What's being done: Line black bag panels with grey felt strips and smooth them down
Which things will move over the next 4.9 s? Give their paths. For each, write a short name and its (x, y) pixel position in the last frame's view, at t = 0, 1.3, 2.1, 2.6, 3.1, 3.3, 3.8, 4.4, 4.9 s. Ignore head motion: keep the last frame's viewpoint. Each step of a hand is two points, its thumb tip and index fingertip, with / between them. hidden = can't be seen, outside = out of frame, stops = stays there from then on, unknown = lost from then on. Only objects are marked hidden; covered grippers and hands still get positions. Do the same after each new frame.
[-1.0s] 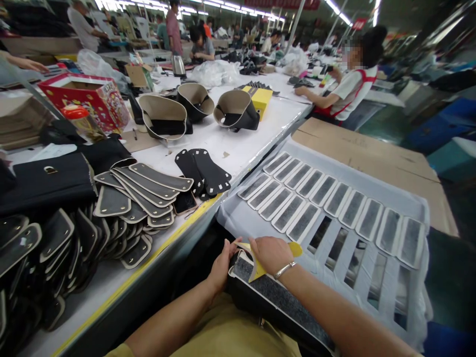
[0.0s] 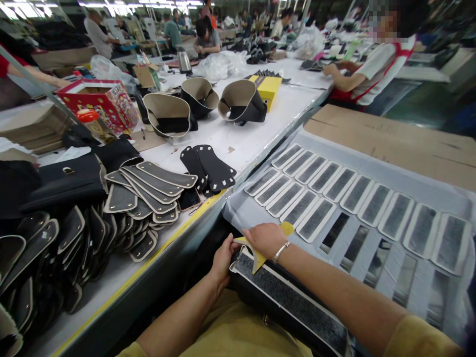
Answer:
yellow forked plastic scraper: (262, 250) (262, 249) (294, 271) (329, 351) outside outside outside outside outside
black bag with grey felt strip: (287, 303) hidden (285, 294) (279, 294) (285, 303) (284, 301) (282, 301) (286, 304) (287, 307)
right hand: (243, 230)/(253, 237) (237, 237)/(249, 243) (277, 247)/(284, 260) unknown

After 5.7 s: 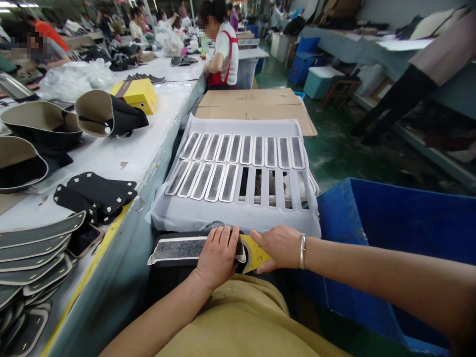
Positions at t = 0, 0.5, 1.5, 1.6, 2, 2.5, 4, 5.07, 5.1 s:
left hand: (234, 258)/(239, 226) (246, 260)/(241, 230) (241, 251)/(247, 228) (240, 250)/(248, 229) (238, 248)/(249, 230) (236, 248)/(248, 229) (242, 271)/(242, 226) (238, 274)/(242, 225) (238, 274)/(242, 225)
right hand: (258, 273)/(254, 238) (262, 279)/(257, 244) (263, 273)/(259, 254) (262, 271)/(256, 251) (259, 268)/(251, 245) (257, 269)/(248, 247) (253, 265)/(252, 250) (247, 262)/(248, 251) (247, 262)/(248, 250)

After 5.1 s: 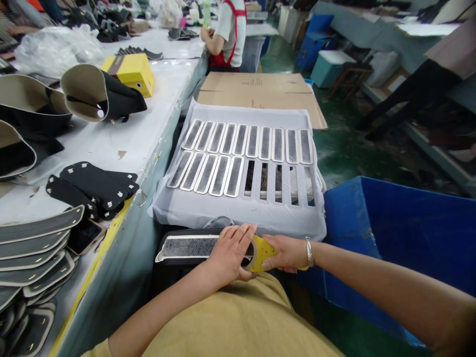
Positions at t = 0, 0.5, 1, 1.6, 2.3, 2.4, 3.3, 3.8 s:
yellow forked plastic scraper: (265, 256) (267, 261) (268, 265) (287, 268) (276, 236) (273, 240) (242, 282) (194, 285)
left hand: (251, 277)/(257, 227) (252, 281)/(259, 229) (248, 273)/(257, 229) (248, 262)/(255, 233) (248, 265)/(255, 233) (250, 273)/(255, 233) (164, 282)/(160, 227) (172, 255)/(172, 236)
right hand: (263, 267)/(262, 253) (263, 269)/(261, 256) (259, 270)/(264, 260) (278, 260)/(275, 260) (267, 223)/(262, 229) unknown

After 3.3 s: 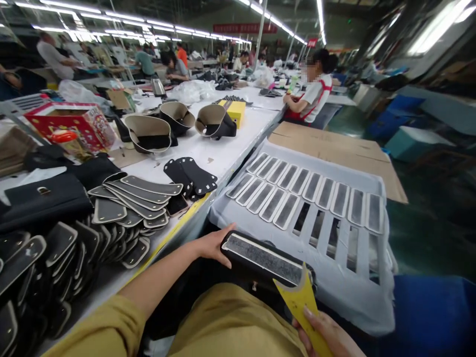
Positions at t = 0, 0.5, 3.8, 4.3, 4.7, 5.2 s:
yellow forked plastic scraper: (306, 309) (258, 286) (227, 219) (225, 223) stops
black bag with grey felt strip: (264, 265) (268, 264) (250, 247) (246, 246) stops
left hand: (230, 270)/(236, 225) (233, 252)/(236, 236) (224, 225)/(229, 224) (205, 227)/(225, 222) (208, 229)/(223, 222) (212, 228)/(222, 222)
right hand: (302, 306)/(294, 327) (252, 278)/(250, 298) (210, 219)/(220, 219) (206, 225)/(216, 224) stops

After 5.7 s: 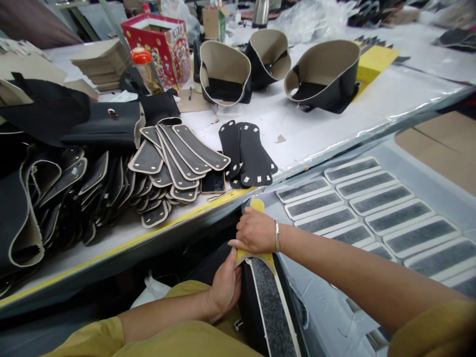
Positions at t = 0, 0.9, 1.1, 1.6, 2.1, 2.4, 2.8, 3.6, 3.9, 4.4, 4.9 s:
yellow forked plastic scraper: (256, 244) (258, 242) (254, 243) (248, 242) (249, 238) (253, 237) (259, 239) (341, 345) outside outside outside
black bag with grey felt strip: (271, 308) (273, 307) (270, 310) (271, 304) (275, 297) (278, 296) (277, 299) (273, 327) (275, 342) (276, 353) outside
left hand: (238, 246)/(252, 242) (246, 254)/(250, 245) (244, 256)/(249, 250) (242, 254)/(249, 249) (251, 253)/(255, 245) (254, 250)/(257, 244) (251, 250)/(249, 242) (244, 262)/(252, 252) (245, 264)/(251, 262) (246, 266)/(244, 269) (245, 265)/(251, 256)
right hand: (228, 245)/(243, 240) (232, 244)/(245, 239) (228, 246)/(243, 240) (226, 248)/(238, 241) (232, 246)/(241, 240) (236, 243)/(245, 238) (241, 241)/(252, 238) (325, 313)/(332, 349) (314, 330)/outside (315, 334)/outside unknown

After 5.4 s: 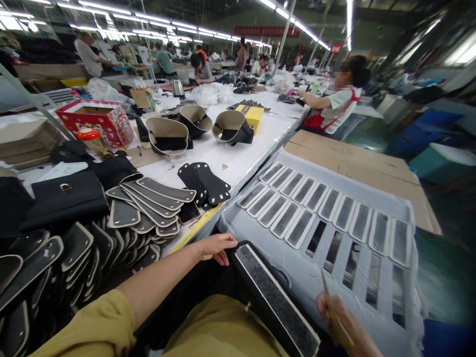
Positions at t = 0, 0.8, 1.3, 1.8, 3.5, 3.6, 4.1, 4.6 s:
yellow forked plastic scraper: (335, 317) (252, 212) (247, 216) (230, 228) hidden (340, 319) (335, 324) (343, 340)
black bag with grey felt strip: (274, 297) (262, 283) (259, 282) (254, 289) (279, 299) (277, 295) (271, 284) (267, 278)
left hand: (240, 247)/(240, 244) (234, 247)/(241, 240) (234, 242)/(241, 240) (230, 248)/(238, 241) (258, 304)/(271, 262) (259, 303)/(269, 260) (302, 335)/(309, 285) (303, 318)/(308, 282)
right hand: (332, 292)/(324, 314) (243, 209)/(242, 206) (240, 212)/(236, 214) (224, 227)/(222, 226) unknown

